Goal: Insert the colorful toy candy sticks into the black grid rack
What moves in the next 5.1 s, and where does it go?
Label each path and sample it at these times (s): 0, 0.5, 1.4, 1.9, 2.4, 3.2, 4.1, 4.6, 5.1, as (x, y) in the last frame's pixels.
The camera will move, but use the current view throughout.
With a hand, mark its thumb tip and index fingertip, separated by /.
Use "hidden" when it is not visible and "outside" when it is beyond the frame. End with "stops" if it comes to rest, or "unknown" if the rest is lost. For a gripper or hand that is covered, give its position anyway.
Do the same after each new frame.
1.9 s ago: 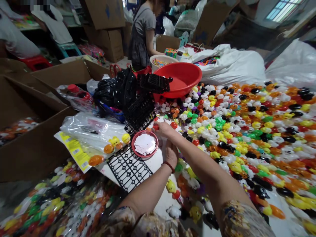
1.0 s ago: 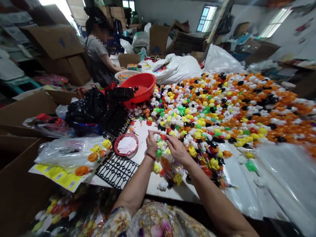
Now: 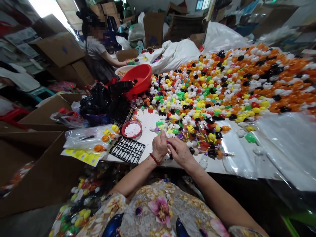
red-headed candy stick with yellow collar: hidden hidden hidden hidden (155, 121) (165, 143) (169, 150) (167, 147) (154, 139)
left hand: (163, 132)/(167, 139) (139, 118)/(139, 116) (155, 114)/(156, 112) (154, 111)/(154, 107) (157, 112)/(158, 115) (170, 131)/(166, 129) (173, 139)/(170, 137) (167, 136)/(165, 135) (153, 127)/(155, 132)
right hand: (168, 144)/(164, 145) (179, 135)/(176, 130) (168, 130)/(162, 129) (169, 133)/(165, 126) (171, 129)/(170, 130) (177, 144)/(173, 140) (173, 145)/(169, 143) (170, 143)/(169, 145) (178, 126)/(177, 123)

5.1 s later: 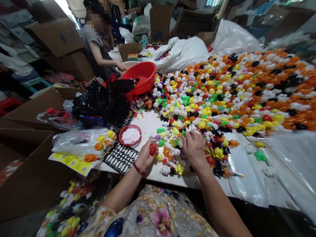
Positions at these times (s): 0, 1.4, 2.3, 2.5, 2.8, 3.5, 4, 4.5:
black grid rack: (122, 159) (122, 159) (122, 159) (122, 159) (122, 159) (122, 159) (124, 158) (141, 167)
red-headed candy stick with yellow collar: (154, 149) (151, 145) (166, 147) (210, 147) (184, 174) (195, 137) hidden hidden
left hand: (153, 136)/(155, 141) (153, 144)/(153, 143) (160, 151)/(160, 146) (165, 173)/(161, 152) (178, 193)/(178, 166) (184, 160)/(184, 140) (134, 171)/(132, 159) (147, 186)/(145, 170)
right hand: (182, 137)/(180, 133) (156, 134)/(160, 132) (174, 149)/(176, 146) (206, 159)/(208, 157) (190, 185)/(189, 178) (194, 145)/(193, 145) (178, 163)/(179, 162) (167, 158)/(167, 159)

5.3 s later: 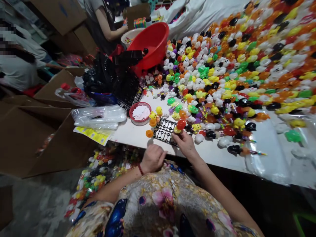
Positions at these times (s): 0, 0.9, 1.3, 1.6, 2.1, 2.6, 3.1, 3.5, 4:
black grid rack: (169, 132) (175, 133) stops
red-headed candy stick with yellow collar: (181, 125) (164, 133) (161, 135) stops
white-headed candy stick: hidden hidden hidden (182, 125) (181, 124) (168, 130) (164, 128) (161, 130) hidden
left hand: (165, 152)/(165, 149) (156, 137)/(154, 140) (156, 136)/(154, 140) (155, 139)/(153, 142) (143, 134)/(147, 127) (159, 138)/(163, 123) (158, 136)/(162, 120) (161, 135)/(166, 122) (161, 135)/(168, 123)
right hand: (171, 134)/(172, 136) (163, 139)/(162, 138) (163, 140)/(161, 140) (191, 131)/(189, 131) (189, 129)/(188, 128) (162, 134)/(162, 133) (164, 134)/(161, 133) (165, 133)/(162, 130) (179, 120)/(176, 119)

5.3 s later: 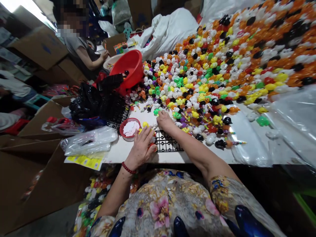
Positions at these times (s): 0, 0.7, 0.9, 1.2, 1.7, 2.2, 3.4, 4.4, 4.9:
white-headed candy stick with purple collar: hidden hidden hidden hidden hidden (179, 124) (160, 141) (157, 144) (157, 144)
pale candy stick with yellow collar: hidden hidden hidden hidden hidden hidden hidden (186, 126) (161, 139)
right hand: (158, 119)/(157, 120) (156, 130)/(155, 127) (155, 130)/(155, 127) (155, 131)/(154, 130) (167, 128)/(164, 126) (186, 123)/(185, 125) (162, 145)/(161, 146) (190, 127)/(188, 128) (165, 135)/(160, 135)

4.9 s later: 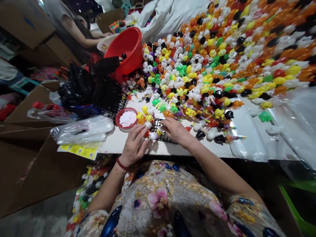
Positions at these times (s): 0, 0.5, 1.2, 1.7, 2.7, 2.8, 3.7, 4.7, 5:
pale candy stick with yellow collar: (159, 132) (154, 129) hidden hidden hidden hidden hidden hidden hidden
orange-headed candy stick: (168, 114) (168, 114) (167, 114) (160, 121) (158, 128) stops
small candy stick with purple collar: hidden hidden hidden hidden hidden hidden (163, 115) (155, 119) hidden
left hand: (146, 140)/(149, 127) (153, 139)/(155, 125) (152, 138)/(157, 126) (152, 139)/(157, 126) (156, 138)/(158, 123) (157, 137)/(159, 121) stops
right hand: (163, 127)/(158, 127) (152, 128)/(146, 128) (177, 119)/(174, 119) (168, 126)/(168, 125) (158, 132)/(154, 130) (160, 132)/(157, 130) (167, 116)/(163, 117) (156, 117)/(155, 117) (154, 120)/(151, 124)

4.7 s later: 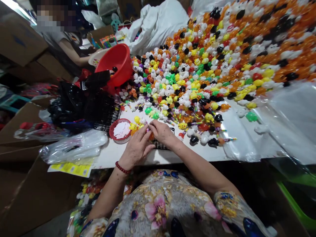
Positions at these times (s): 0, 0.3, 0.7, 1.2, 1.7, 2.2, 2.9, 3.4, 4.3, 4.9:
white ghost-headed candy stick: hidden hidden (164, 118) (157, 122) (155, 128) (153, 131) (153, 134) hidden hidden hidden
left hand: (153, 145)/(153, 131) (153, 145)/(153, 133) (153, 143)/(153, 131) (154, 142)/(157, 134) (154, 142)/(155, 128) (154, 142)/(154, 126) (152, 140)/(154, 130) (157, 143)/(159, 131) (151, 136)/(153, 127) (150, 135)/(153, 128)
right hand: (149, 126)/(148, 127) (148, 130)/(145, 134) (170, 122)/(168, 123) (154, 130)/(153, 127) (154, 133)/(152, 131) (154, 135)/(151, 133) (155, 136)/(151, 138) (153, 138)/(150, 138) (178, 115)/(175, 114) (148, 122)/(150, 125)

